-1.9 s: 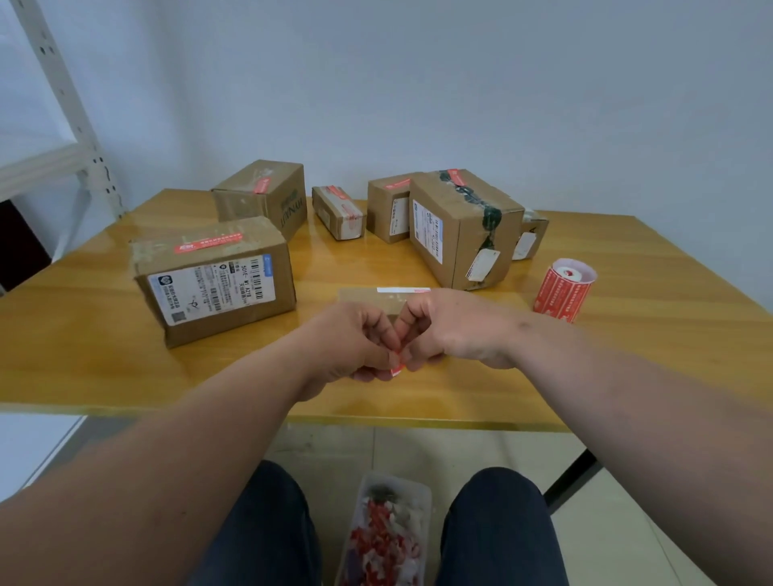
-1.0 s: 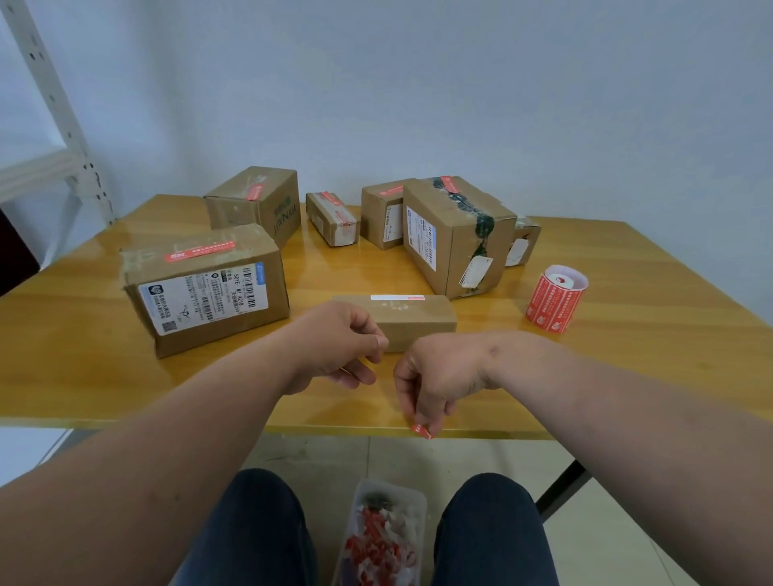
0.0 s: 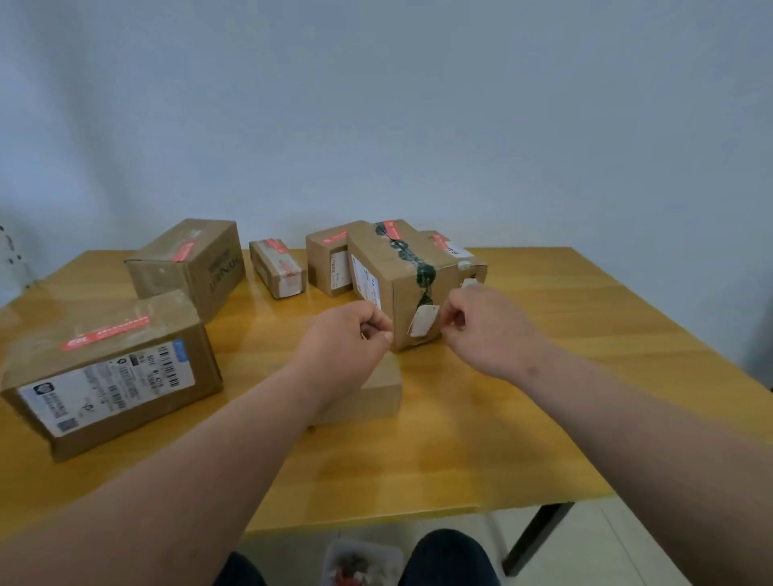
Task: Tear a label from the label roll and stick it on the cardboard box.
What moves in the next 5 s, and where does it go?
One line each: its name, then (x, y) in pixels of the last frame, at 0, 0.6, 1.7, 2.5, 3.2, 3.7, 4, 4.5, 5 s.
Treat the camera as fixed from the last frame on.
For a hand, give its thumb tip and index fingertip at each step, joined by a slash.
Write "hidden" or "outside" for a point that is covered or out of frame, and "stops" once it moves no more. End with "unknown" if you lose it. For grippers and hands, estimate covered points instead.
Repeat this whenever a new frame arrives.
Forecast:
left hand: (389, 330)/(395, 331) (463, 325)/(468, 314) (505, 342)/(496, 331) (488, 319)/(481, 330) (481, 318)/(475, 330) (481, 317)/(480, 328) (483, 318)/(481, 329) (478, 322)/(478, 331) (478, 317)/(473, 328)
right hand: (447, 325)/(442, 323) (494, 345)/(483, 316) (504, 340)/(498, 316) (486, 326)/(483, 324) (480, 330)/(486, 329) (480, 330)/(485, 330) (483, 331)/(487, 332) (482, 328)/(488, 332) (477, 335)/(486, 328)

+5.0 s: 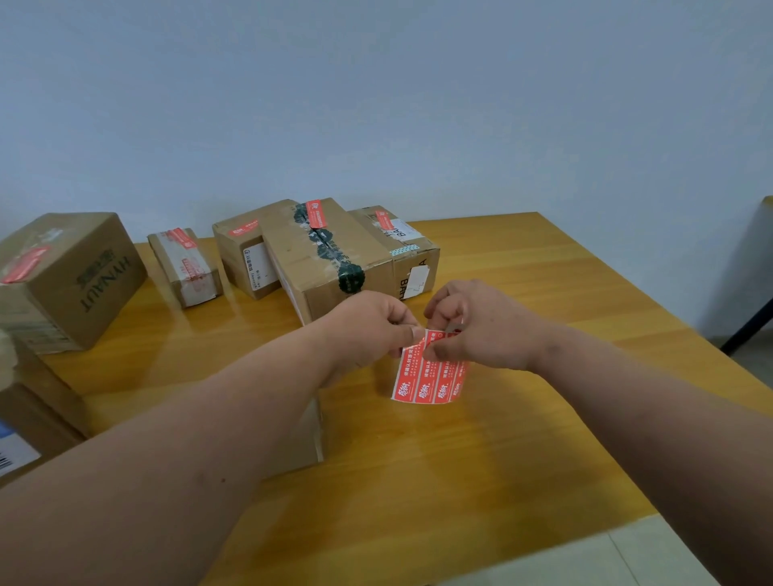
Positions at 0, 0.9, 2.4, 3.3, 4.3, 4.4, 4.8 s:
left hand: (420, 329)/(416, 342) (421, 331)/(415, 343) (415, 318)/(409, 335) (414, 331)/(408, 337) (413, 332)/(409, 331) stops

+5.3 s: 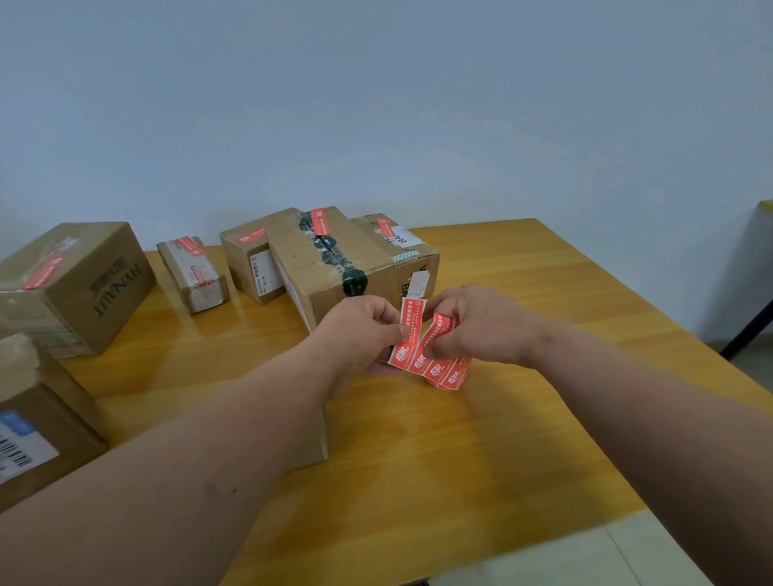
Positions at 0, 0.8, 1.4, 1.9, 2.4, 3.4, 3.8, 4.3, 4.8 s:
single red label: (407, 333) (417, 328) (410, 324) (396, 315) (379, 325) (241, 364) (217, 390) stops
short strip of labels with white back: hidden hidden hidden hidden (428, 373) (383, 423) stops
left hand: (410, 328)/(404, 330) (419, 337)/(412, 334) (412, 335)/(405, 330) (402, 324)/(395, 317) (385, 333)/(380, 322) (253, 336)/(249, 320) (237, 360)/(233, 346) (236, 361)/(237, 348) (245, 359)/(241, 349)
right hand: (418, 355)/(432, 354) (418, 350)/(419, 346) (414, 352)/(433, 353) (417, 353)/(428, 350) (397, 325)/(409, 281) (256, 320)/(269, 336) (244, 342)/(252, 363) (243, 339)/(248, 363) (245, 340)/(257, 359)

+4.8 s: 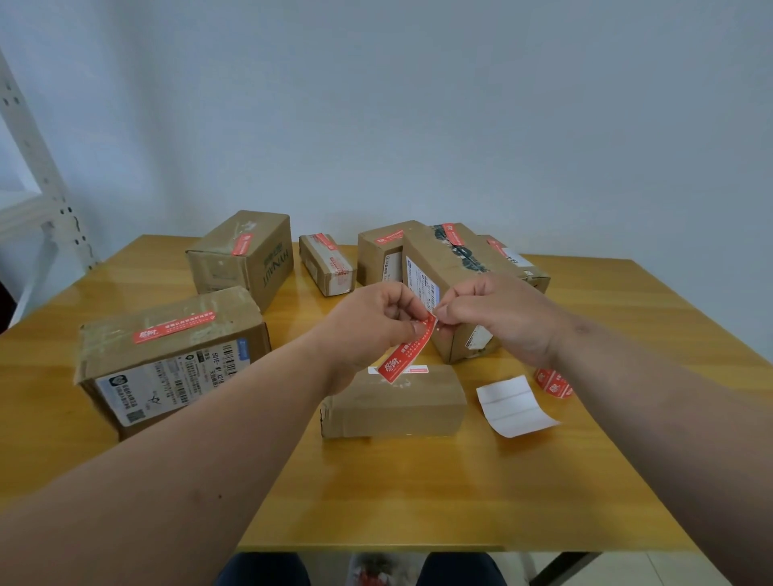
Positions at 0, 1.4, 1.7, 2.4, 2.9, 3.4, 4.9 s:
single red label: (408, 348) (427, 324) (441, 323) (440, 323) (434, 317) (429, 312) (414, 320)
left hand: (426, 329)/(425, 320) (398, 302)/(401, 310) (407, 300)/(409, 311) (406, 300)/(406, 314) (397, 295)/(399, 307) (395, 306)/(407, 302) (416, 327)/(421, 317)
right hand: (436, 312)/(436, 330) (528, 347)/(532, 359) (539, 331)/(542, 343) (518, 323)/(528, 337) (449, 300)/(435, 337) (439, 313)/(428, 310) (424, 313)/(413, 318)

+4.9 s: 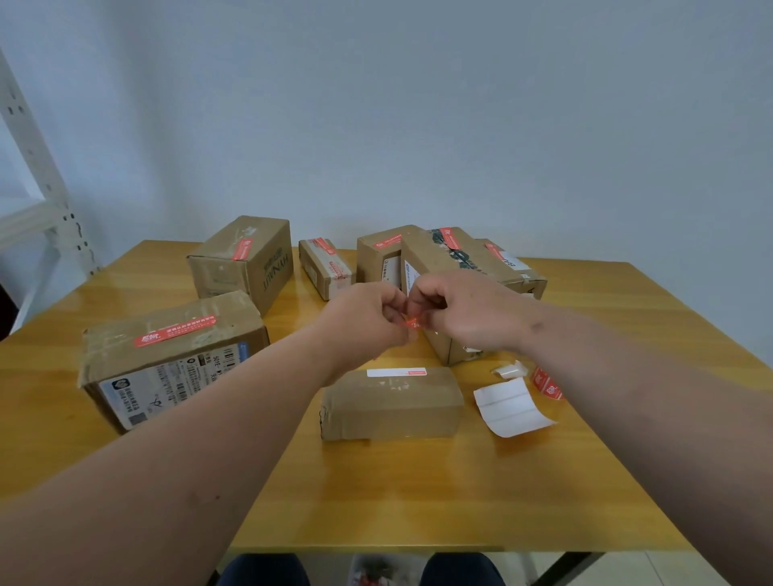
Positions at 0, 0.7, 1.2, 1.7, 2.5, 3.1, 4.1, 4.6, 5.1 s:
single red label: (412, 323) (399, 300) (391, 313) (399, 347) (401, 355) (400, 374) (393, 386) stops
left hand: (414, 330)/(418, 320) (393, 289)/(391, 285) (385, 317)/(377, 303) (385, 318)/(384, 324) (375, 344)/(375, 345) (376, 361)/(377, 365) (372, 373)/(364, 349) stops
right hand: (422, 316)/(411, 321) (401, 321)/(407, 322) (405, 325)/(412, 332) (410, 357)/(416, 357) (412, 350)/(422, 362) (406, 365)/(420, 372) (400, 371)/(414, 376) stops

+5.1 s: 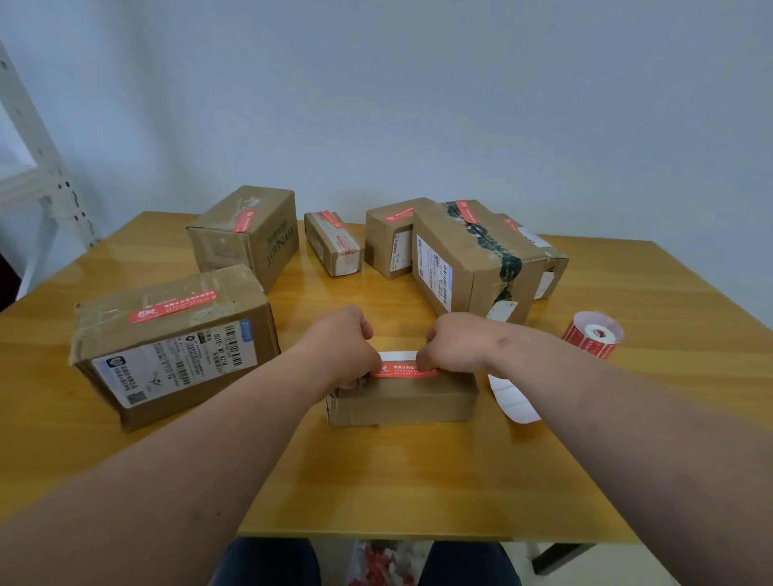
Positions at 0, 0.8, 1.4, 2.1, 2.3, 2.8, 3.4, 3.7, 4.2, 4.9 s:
small flat cardboard box: (402, 393) (402, 393) (402, 393) (402, 393) (402, 393) (398, 391) (393, 379) (397, 380) (392, 365) (406, 390)
left hand: (379, 358)/(374, 332) (378, 363)/(375, 334) (385, 350)/(378, 336) (387, 352)/(381, 347) (373, 352)/(377, 346) (386, 389)/(374, 353) (337, 314)/(336, 380) (356, 326)/(340, 355) (390, 352)/(380, 343) (374, 360)/(316, 341)
right hand: (413, 356)/(424, 358) (411, 362)/(430, 363) (407, 357)/(424, 339) (423, 358)/(418, 356) (431, 356)/(418, 352) (432, 420)/(413, 347) (428, 354)/(434, 349) (428, 340)/(431, 350) (412, 316)/(437, 280) (440, 372)/(432, 329)

